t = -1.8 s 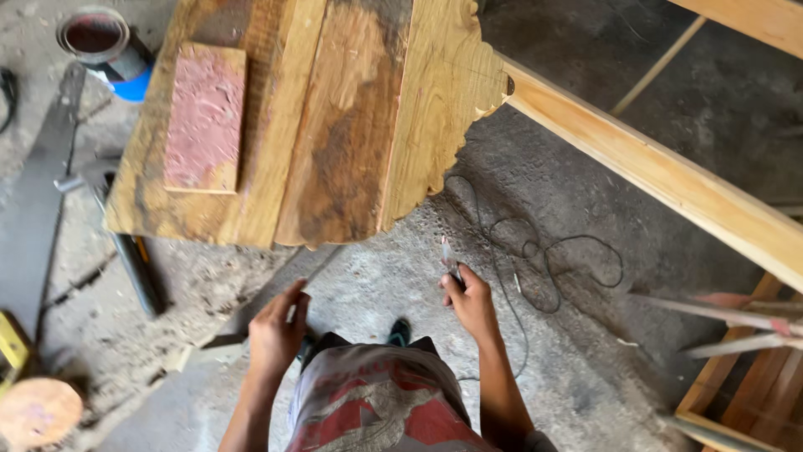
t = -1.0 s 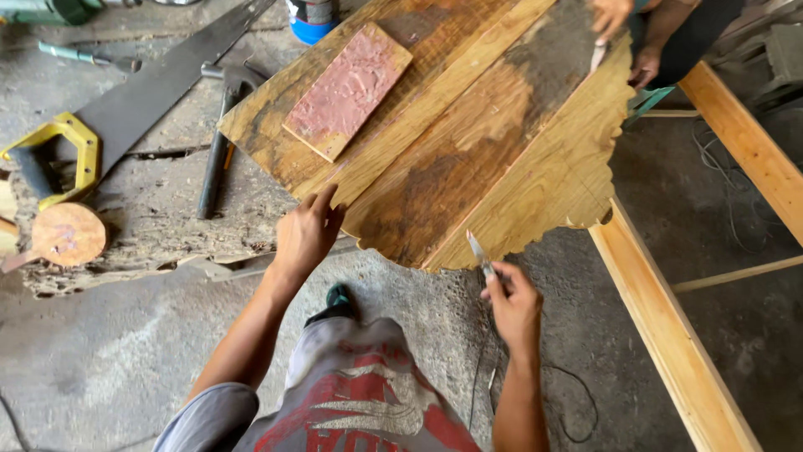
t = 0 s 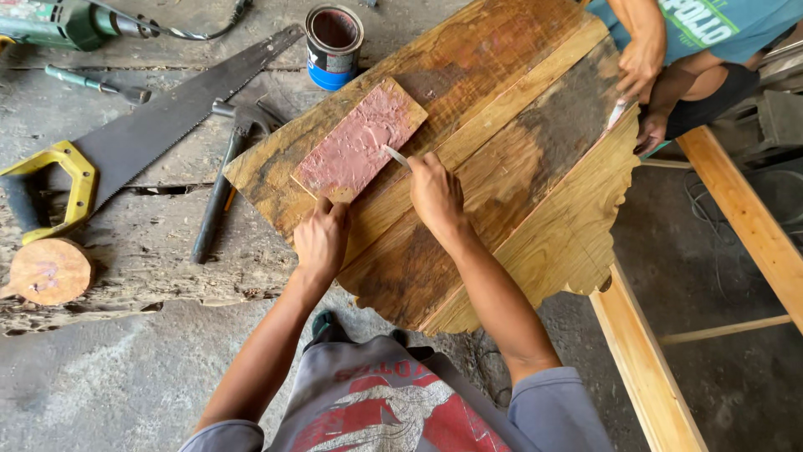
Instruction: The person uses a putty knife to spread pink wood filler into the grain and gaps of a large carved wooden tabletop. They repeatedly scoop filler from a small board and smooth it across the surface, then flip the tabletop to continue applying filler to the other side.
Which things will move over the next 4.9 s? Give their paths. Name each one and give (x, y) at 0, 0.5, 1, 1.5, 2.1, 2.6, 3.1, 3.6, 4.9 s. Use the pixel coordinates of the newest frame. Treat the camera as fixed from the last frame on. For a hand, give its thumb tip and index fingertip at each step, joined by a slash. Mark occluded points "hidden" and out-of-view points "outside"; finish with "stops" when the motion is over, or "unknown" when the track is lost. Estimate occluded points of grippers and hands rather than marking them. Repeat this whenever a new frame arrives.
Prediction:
small metal putty knife: (408, 163) (419, 200) (582, 334) (566, 304) (532, 303) (525, 277) (527, 257) (524, 256) (535, 285)
left hand: (344, 214)/(343, 214) (346, 217)/(350, 207) (365, 248)/(363, 234) (421, 309)/(419, 291) (419, 309)/(425, 288) (424, 312)/(425, 286) (432, 323)/(421, 290) (415, 315)/(407, 291) (541, 327)/(541, 309)
right hand: (418, 169)/(414, 158) (429, 204)/(425, 196) (585, 337)/(584, 330) (570, 313)/(563, 305) (538, 305)/(531, 292) (538, 279)/(528, 275) (533, 261)/(525, 258) (532, 256)/(523, 251) (530, 309)/(513, 284)

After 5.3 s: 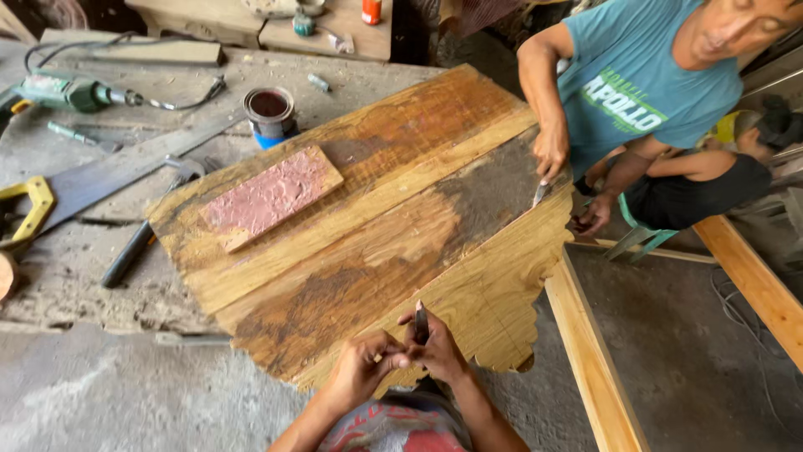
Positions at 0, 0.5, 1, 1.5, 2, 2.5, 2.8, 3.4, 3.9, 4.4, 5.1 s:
small metal putty knife: (422, 329) (424, 322) (412, 320) (441, 310) (408, 307) (403, 288) (389, 299) (438, 266) (382, 304) (422, 278) (406, 285)
left hand: (408, 362)/(400, 355) (394, 352)/(400, 349) (364, 339)/(363, 327) (311, 346)/(311, 311) (311, 344)/(308, 314) (311, 343)/(309, 313) (318, 339)/(309, 314) (316, 338)/(309, 312) (320, 335)/(308, 312) (311, 344)/(308, 314) (311, 343)/(307, 315)
right hand: (406, 352)/(402, 322) (399, 353)/(404, 326) (402, 352)/(409, 320) (449, 315)/(440, 307) (418, 311)/(406, 310) (408, 295)/(401, 301) (396, 314)/(391, 314) (441, 277)/(433, 280) (386, 311)/(378, 314) (426, 271)/(419, 279) (395, 272)/(392, 282)

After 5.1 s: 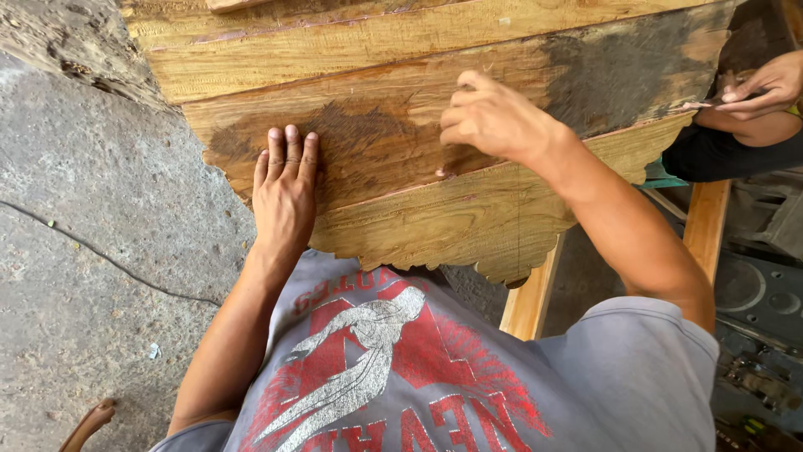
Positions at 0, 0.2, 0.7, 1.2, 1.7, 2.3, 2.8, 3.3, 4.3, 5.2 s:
small metal putty knife: (450, 153) (393, 160) (473, 170) (469, 181) (487, 164) (491, 161) (458, 154) (531, 137) (519, 124) (483, 227)
left hand: (304, 170)/(309, 133) (305, 167)/(309, 130) (306, 169)/(308, 133) (312, 168)/(311, 135) (316, 168)/(310, 135) (315, 166)/(313, 134) (320, 167)/(312, 132) (315, 165)/(310, 130) (311, 161)/(306, 123) (325, 166)/(321, 120)
right hand: (445, 130)/(434, 141) (393, 138)/(387, 152) (486, 162)/(471, 164) (488, 185)/(469, 182) (481, 171)/(476, 160) (489, 167)/(484, 157) (449, 166)/(442, 158) (526, 154)/(516, 139) (526, 95)/(515, 106) (473, 238)/(474, 219)

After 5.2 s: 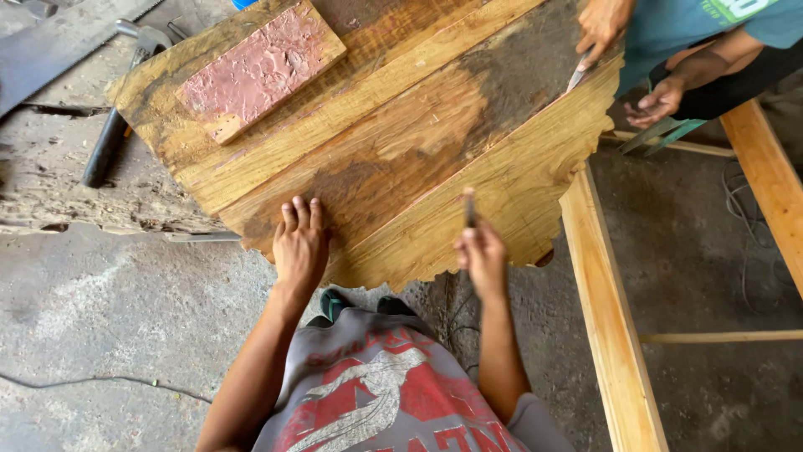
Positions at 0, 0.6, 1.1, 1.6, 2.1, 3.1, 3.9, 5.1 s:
small metal putty knife: (470, 220) (460, 296) (489, 321) (519, 308) (439, 313) (360, 208) (355, 145) (339, 138)
left hand: (332, 231)/(315, 199) (403, 282)/(427, 271) (458, 268)/(474, 288) (492, 318)/(497, 311) (440, 351)/(435, 342) (182, 302)/(180, 286) (211, 244)/(225, 219) (236, 253)/(261, 230)
right hand: (467, 231)/(461, 217) (490, 290)/(420, 285) (526, 338)/(465, 285) (509, 332)/(505, 279) (428, 340)/(446, 288) (366, 223)/(364, 208) (354, 153)/(360, 142) (330, 163)/(333, 159)

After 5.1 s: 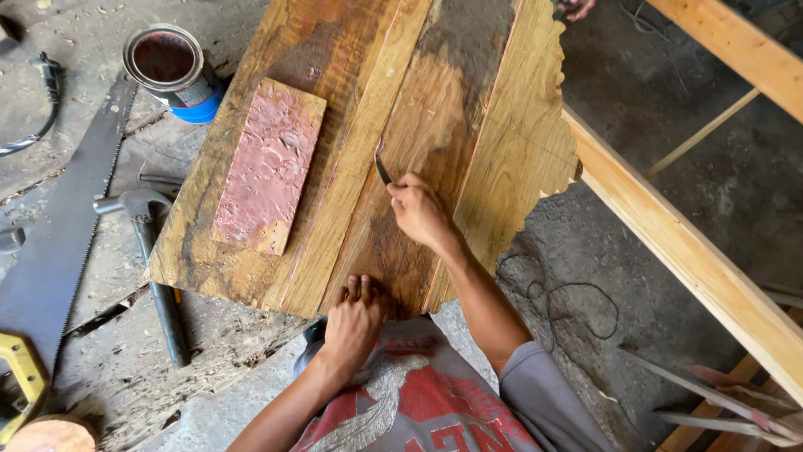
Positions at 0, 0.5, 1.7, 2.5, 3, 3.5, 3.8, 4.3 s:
small metal putty knife: (385, 176) (405, 151) (404, 196) (378, 149) (376, 157) (379, 151) (381, 142) (371, 171)
right hand: (393, 200)/(389, 195) (411, 167)/(406, 159) (415, 204)/(406, 190) (393, 163)/(388, 152) (384, 174)/(378, 165) (392, 170)/(387, 162) (397, 159)/(388, 152) (385, 183)/(381, 181)

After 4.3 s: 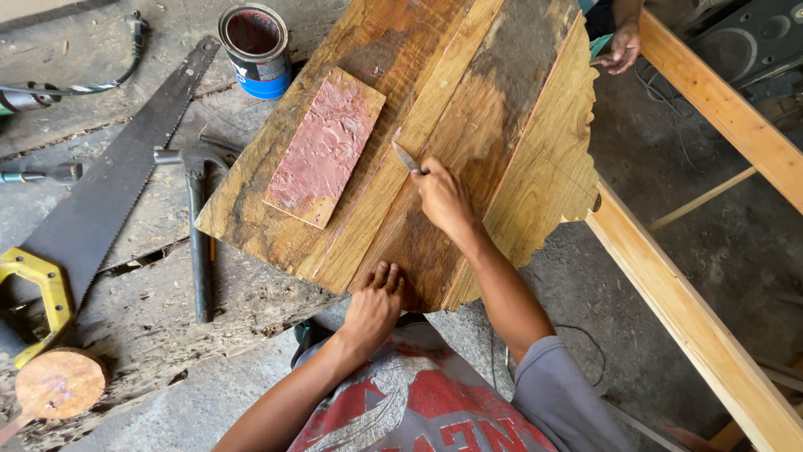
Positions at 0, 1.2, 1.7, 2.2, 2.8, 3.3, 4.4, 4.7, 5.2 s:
small metal putty knife: (414, 168) (428, 163) (410, 183) (432, 190) (441, 171) (378, 182) (419, 181) (408, 168) (412, 166)
left hand: (391, 301)/(399, 273) (392, 301)/(398, 274) (395, 298)/(399, 274) (397, 299)/(398, 271) (396, 304)/(399, 277) (395, 300)/(397, 274) (386, 314)/(378, 281) (408, 306)/(402, 270) (411, 309)/(402, 270)
right hand: (425, 182)/(421, 179) (440, 167)/(432, 159) (424, 192)/(421, 187) (438, 206)/(438, 193) (446, 193)/(451, 172) (391, 190)/(388, 179) (424, 192)/(421, 179) (417, 185)/(413, 170) (425, 176)/(418, 163)

